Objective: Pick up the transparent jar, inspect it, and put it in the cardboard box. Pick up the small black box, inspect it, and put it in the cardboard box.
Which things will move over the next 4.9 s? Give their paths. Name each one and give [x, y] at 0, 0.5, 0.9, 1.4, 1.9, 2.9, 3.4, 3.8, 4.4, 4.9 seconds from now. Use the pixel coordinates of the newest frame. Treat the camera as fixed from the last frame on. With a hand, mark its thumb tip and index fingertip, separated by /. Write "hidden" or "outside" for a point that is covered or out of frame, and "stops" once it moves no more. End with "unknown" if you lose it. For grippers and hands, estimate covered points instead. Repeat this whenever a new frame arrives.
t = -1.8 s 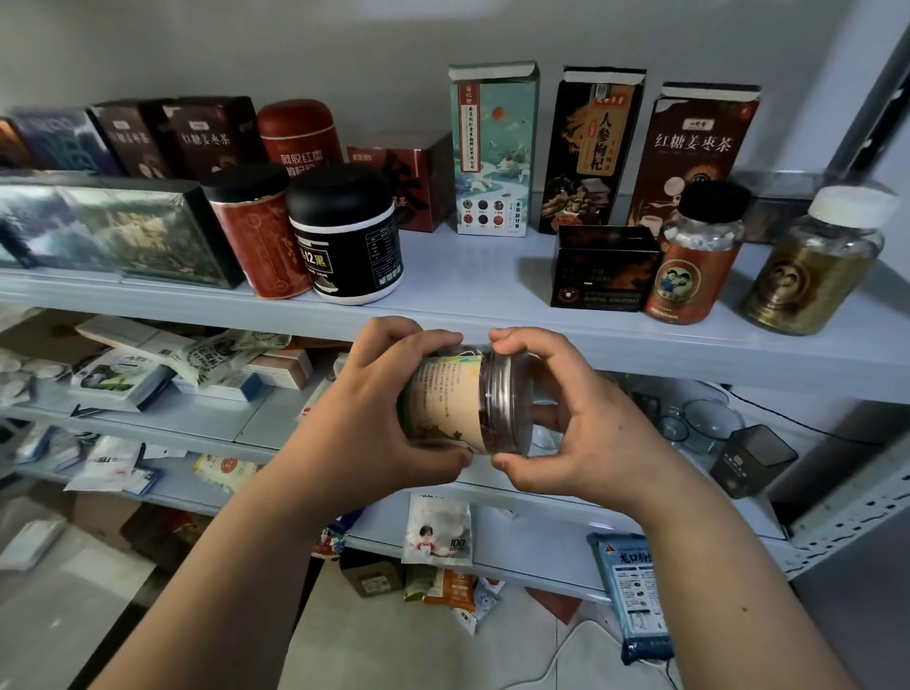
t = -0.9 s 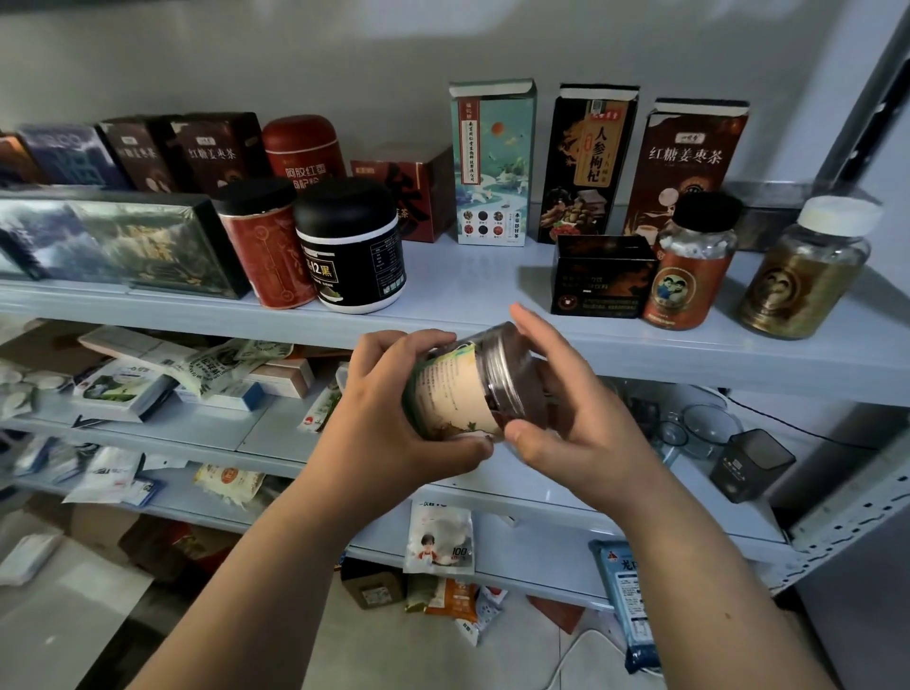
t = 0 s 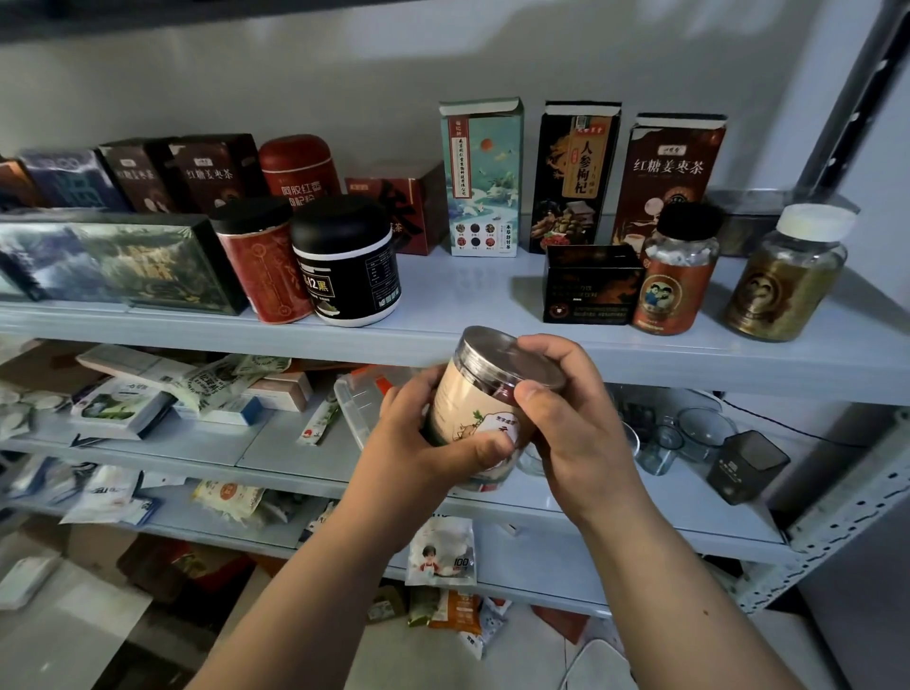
transparent jar with beige label: [486, 407] [497, 415] [542, 471] [623, 632] outside hidden hidden hidden hidden hidden
left hand: [518, 444]/[473, 377] [500, 419]/[481, 384] [503, 453]/[523, 445] [607, 593]/[640, 585] outside unknown
right hand: [520, 390]/[514, 352] [501, 403]/[519, 349] [573, 445]/[575, 422] [680, 673]/[714, 634] outside unknown

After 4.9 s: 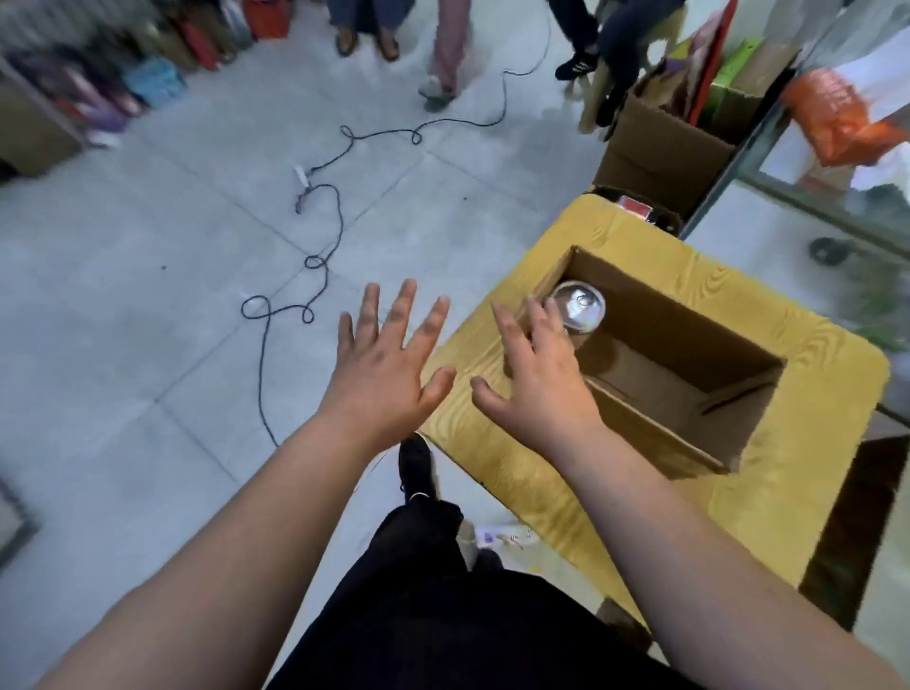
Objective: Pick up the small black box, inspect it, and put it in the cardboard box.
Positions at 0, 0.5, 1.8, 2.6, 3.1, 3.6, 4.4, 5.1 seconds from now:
left hand: [451, 364]/[439, 295] outside unknown
right hand: [471, 376]/[498, 297] [72, 645]/outside unknown

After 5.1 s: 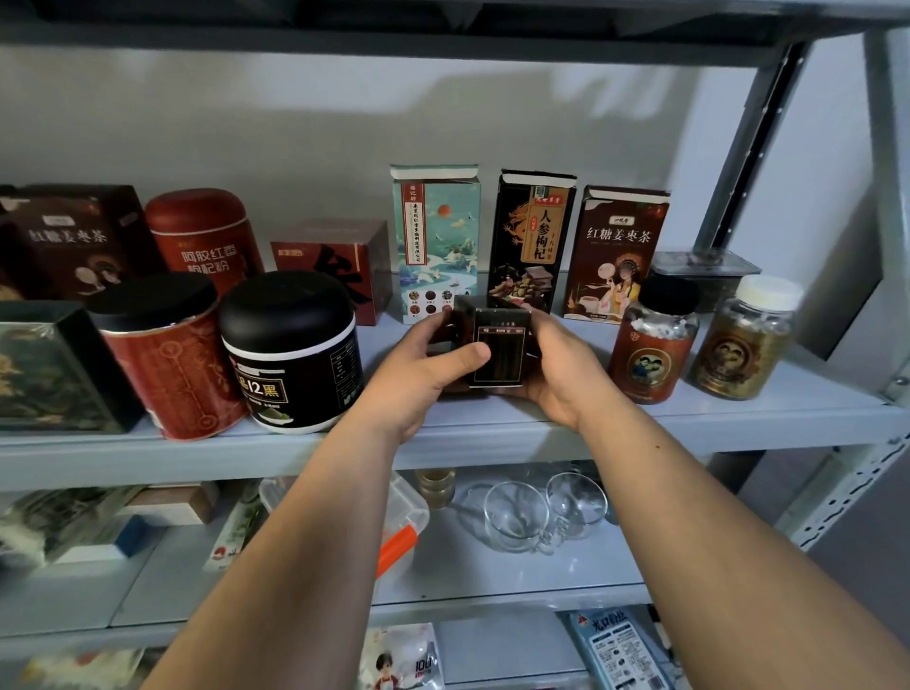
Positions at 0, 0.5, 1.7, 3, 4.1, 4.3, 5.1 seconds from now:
small black box: [492, 343] [485, 323] [480, 329] [483, 349] [665, 667] outside hidden
left hand: [488, 348]/[471, 318] [440, 299]/[459, 322] [444, 338]/[440, 321] [463, 312]/[463, 318] [613, 620]/[597, 571] outside unknown
right hand: [518, 308]/[492, 310] [510, 309]/[494, 311] [525, 313]/[514, 306] [496, 330]/[500, 304] [695, 627]/[676, 582] outside unknown

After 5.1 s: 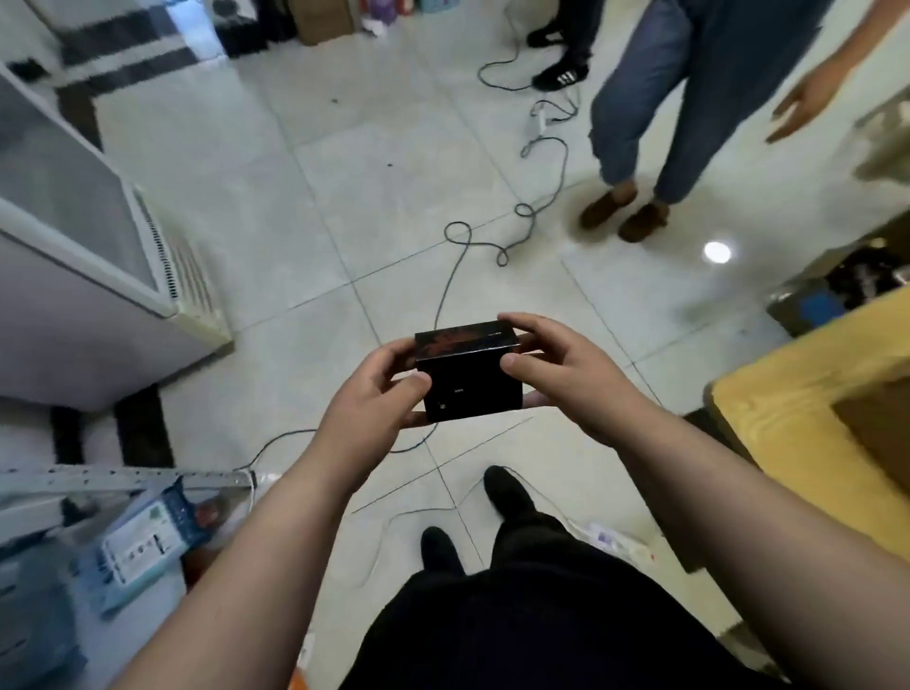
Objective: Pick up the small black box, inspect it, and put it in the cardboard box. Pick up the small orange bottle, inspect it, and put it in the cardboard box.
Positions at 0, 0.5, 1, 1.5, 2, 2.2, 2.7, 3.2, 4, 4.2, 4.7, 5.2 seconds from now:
small black box: [468, 371] [774, 487] outside outside outside outside outside outside outside outside hidden hidden
left hand: [416, 376]/[429, 341] [719, 447]/[758, 419] outside outside outside outside outside outside outside [819, 400]/[814, 325] [387, 476]/[310, 409] outside
right hand: [499, 359]/[494, 318] [809, 508]/[844, 469] outside outside outside outside outside outside outside [843, 411]/[859, 330] [430, 456]/[380, 373] outside

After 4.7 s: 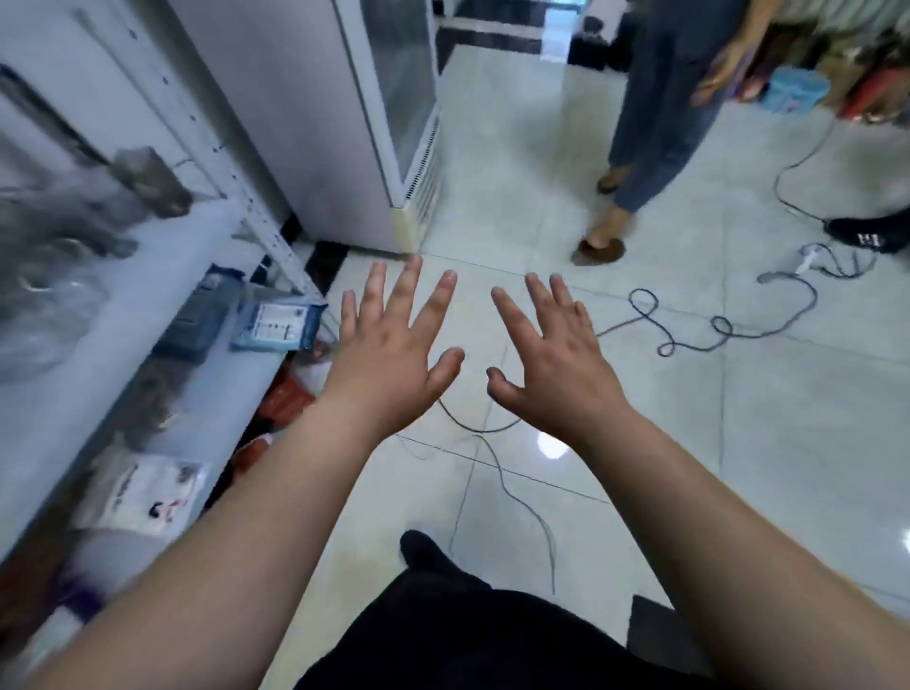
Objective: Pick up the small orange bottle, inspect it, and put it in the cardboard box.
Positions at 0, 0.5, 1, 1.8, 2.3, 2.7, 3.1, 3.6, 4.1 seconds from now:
left hand: [458, 347]/[443, 274] [14, 293]/outside outside outside outside outside outside outside outside
right hand: [490, 370]/[501, 287] [57, 305]/[11, 214] outside outside outside outside outside outside outside

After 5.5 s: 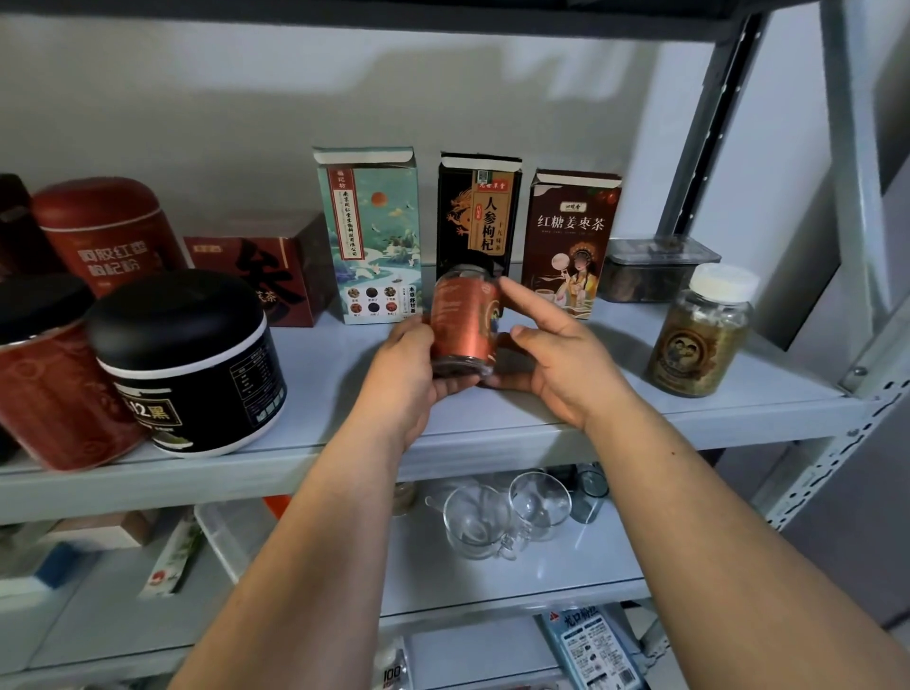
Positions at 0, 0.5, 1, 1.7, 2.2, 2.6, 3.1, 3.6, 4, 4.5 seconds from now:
small orange bottle: [465, 322] [467, 327] [470, 325] [446, 365] [432, 370] [449, 368] [441, 352] [445, 356] [416, 341] [408, 341]
black bottle cap: hidden [468, 261] [486, 275] [502, 342] [484, 341] [508, 333] [500, 328] [500, 337] [505, 333] [492, 342]
left hand: [432, 330]/[449, 318] [445, 357]/[439, 314] [510, 363]/[448, 298] [471, 422]/[474, 341] [452, 427]/[450, 350] [475, 427]/[477, 346] [462, 402]/[449, 295] [441, 397]/[436, 305] [414, 386]/[408, 302] [427, 389]/[407, 304]
right hand: [507, 331]/[494, 284] [499, 332]/[496, 288] [503, 325]/[505, 306] [488, 327]/[480, 331] [470, 326]/[466, 337] [494, 315]/[490, 329] [479, 341]/[474, 291] [469, 329]/[468, 311] [476, 349]/[494, 304] [472, 362]/[481, 303]

